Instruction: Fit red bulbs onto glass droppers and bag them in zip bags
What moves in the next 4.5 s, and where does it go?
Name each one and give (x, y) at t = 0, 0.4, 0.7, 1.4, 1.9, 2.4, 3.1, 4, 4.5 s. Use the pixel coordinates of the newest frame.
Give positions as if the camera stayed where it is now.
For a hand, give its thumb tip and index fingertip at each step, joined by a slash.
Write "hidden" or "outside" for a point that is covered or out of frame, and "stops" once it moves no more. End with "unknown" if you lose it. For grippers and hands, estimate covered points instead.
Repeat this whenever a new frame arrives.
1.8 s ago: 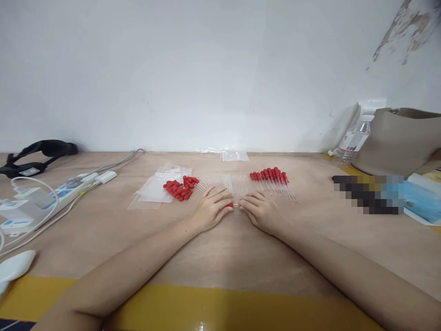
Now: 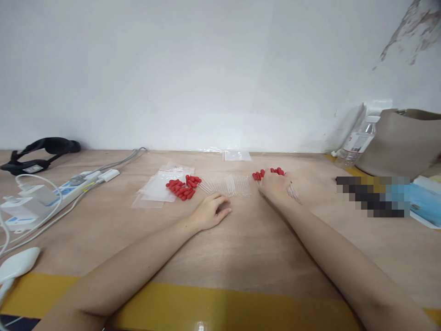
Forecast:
red rubber bulb: hidden hidden hidden (182, 170) (228, 204) (228, 204) (230, 210) stops
clear glass dropper tube: hidden hidden (246, 187) (244, 189) (246, 197) (240, 205) (240, 210) stops
left hand: (231, 210)/(232, 203) (230, 208)/(230, 204) (202, 178)/(198, 174) (186, 166)/(184, 167) (231, 208)/(226, 206) (231, 207)/(234, 204) (232, 213)/(235, 212) (233, 210)/(236, 204) (235, 212)/(237, 210)
right hand: (264, 179)/(266, 180) (251, 183)/(254, 189) (249, 183)/(252, 188) (249, 192)/(245, 189) (256, 201)/(249, 199) (247, 206)/(243, 207) (247, 209)/(244, 212) (246, 209)/(244, 209) (247, 209)/(246, 212)

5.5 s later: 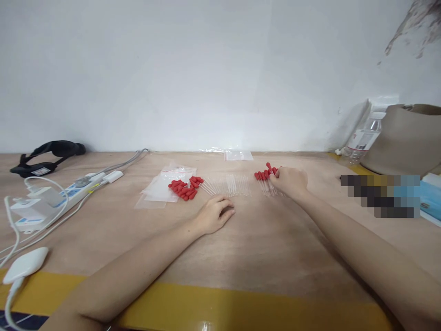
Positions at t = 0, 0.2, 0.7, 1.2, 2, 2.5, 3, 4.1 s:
red rubber bulb: hidden hidden hidden hidden hidden hidden (192, 171) (224, 198)
clear glass dropper tube: hidden hidden hidden hidden (249, 177) (251, 195) (249, 197) (238, 200)
left hand: (233, 211)/(236, 209) (233, 212)/(235, 209) (233, 212)/(235, 209) (233, 212)/(236, 209) (233, 211)/(234, 209) (202, 178)/(202, 177) (200, 172)/(199, 172) (231, 202)/(230, 197)
right hand: (274, 176)/(277, 182) (270, 178)/(274, 183) (267, 180)/(272, 185) (260, 178)/(263, 183) (252, 184)/(255, 187) (258, 199)/(253, 194) (257, 201)/(252, 199) (244, 206)/(238, 204)

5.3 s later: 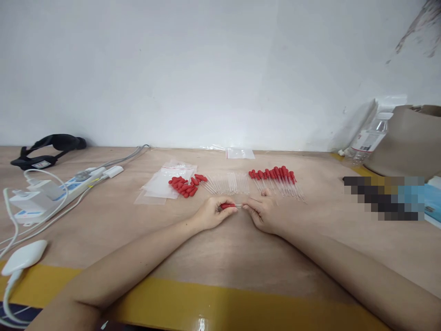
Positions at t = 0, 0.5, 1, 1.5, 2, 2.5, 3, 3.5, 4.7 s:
red rubber bulb: (227, 206) (229, 208) (250, 174) (264, 169) hidden hidden hidden hidden hidden
clear glass dropper tube: (240, 206) (240, 208) (259, 182) hidden hidden hidden hidden hidden hidden
red rubber bulb: hidden hidden hidden hidden hidden hidden hidden (205, 176) (225, 200)
clear glass dropper tube: hidden hidden hidden hidden hidden (245, 179) (251, 191) (248, 193) (238, 202)
left hand: (237, 210)/(237, 209) (237, 211)/(241, 208) (227, 199)/(224, 198) (228, 201)/(224, 198) (228, 202)/(225, 198) (228, 201)/(224, 201) (210, 184)/(214, 183) (206, 178)/(206, 179) (232, 205)/(232, 202)
right hand: (247, 206)/(245, 210) (241, 207)/(240, 212) (263, 184)/(257, 184) (270, 176)/(271, 179) (248, 179)/(251, 182) (246, 178)/(248, 180) (256, 197)/(254, 193) (255, 197)/(252, 195) (244, 207)/(241, 207)

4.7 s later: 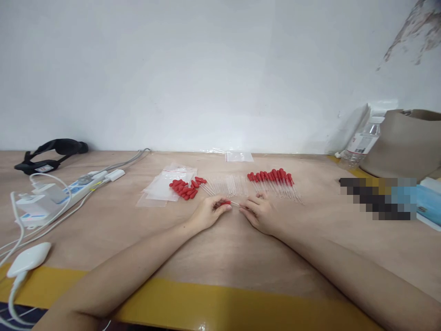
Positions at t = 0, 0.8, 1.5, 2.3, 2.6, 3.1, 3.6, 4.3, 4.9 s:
red rubber bulb: (225, 202) (226, 209) (226, 208) (238, 199) (274, 171) hidden hidden hidden hidden
clear glass dropper tube: (237, 204) (237, 209) (238, 209) (249, 201) hidden hidden hidden hidden hidden
left hand: (231, 207)/(231, 204) (232, 211)/(231, 212) (232, 212)/(235, 195) (230, 217)/(232, 200) (228, 217)/(234, 207) (227, 216)/(234, 207) (228, 216)/(234, 207) (205, 180)/(207, 177) (207, 176)/(214, 173)
right hand: (243, 209)/(241, 209) (247, 206)/(240, 210) (241, 209)/(242, 212) (252, 200)/(250, 204) (273, 176)/(274, 181) (259, 178)/(264, 183) unknown

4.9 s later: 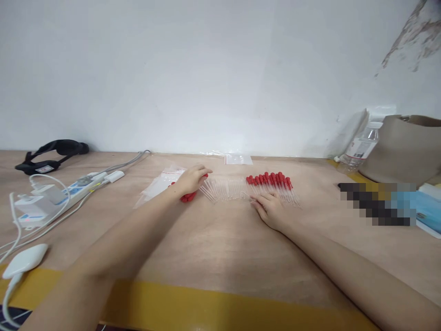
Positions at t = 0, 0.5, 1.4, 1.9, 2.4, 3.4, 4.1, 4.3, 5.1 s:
red rubber bulb: (205, 175) (223, 205) (224, 205) (225, 210) (224, 212) (229, 207) (267, 175) (262, 174) hidden
clear glass dropper tube: (247, 197) (237, 208) (237, 207) (237, 213) (236, 212) (240, 207) hidden hidden hidden
left hand: (206, 178)/(213, 175) (228, 211)/(220, 207) (228, 209)/(228, 206) (229, 213)/(229, 212) (230, 215)/(229, 214) (230, 213)/(229, 203) (228, 217)/(222, 217) (228, 217)/(230, 213) (219, 205)/(221, 203)
right hand: (255, 202)/(250, 198) (246, 211)/(244, 211) (244, 213)/(243, 213) (244, 214)/(241, 216) (242, 213)/(240, 216) (243, 205)/(246, 215) (267, 181)/(270, 186) (258, 181)/(262, 186) (252, 183)/(253, 186)

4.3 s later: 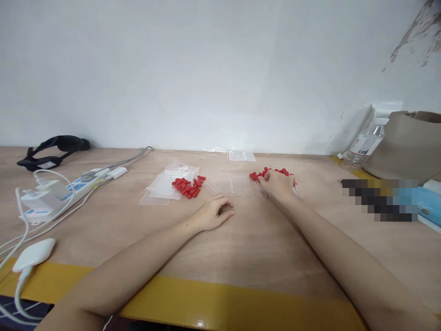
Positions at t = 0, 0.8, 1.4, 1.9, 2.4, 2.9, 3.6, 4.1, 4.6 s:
red rubber bulb: hidden hidden hidden (232, 203) (230, 202) (232, 210) (232, 212) (231, 214) (260, 176)
clear glass dropper tube: hidden (255, 173) (256, 193) (246, 200) (243, 205) (243, 211) (243, 212) (241, 214) (268, 184)
left hand: (233, 212)/(234, 209) (224, 201)/(225, 199) (192, 187)/(191, 189) (234, 206)/(234, 200) (236, 206)/(235, 205) (237, 214)/(237, 213) (237, 216)/(237, 215) (237, 216)/(236, 216) (233, 211)/(234, 203)
right hand: (262, 177)/(266, 182) (256, 179)/(257, 182) (261, 198)/(261, 196) (254, 205)/(251, 204) (250, 210)/(248, 212) (251, 211)/(249, 214) (248, 211)/(254, 220) (243, 211)/(247, 222) (267, 185)/(264, 191)

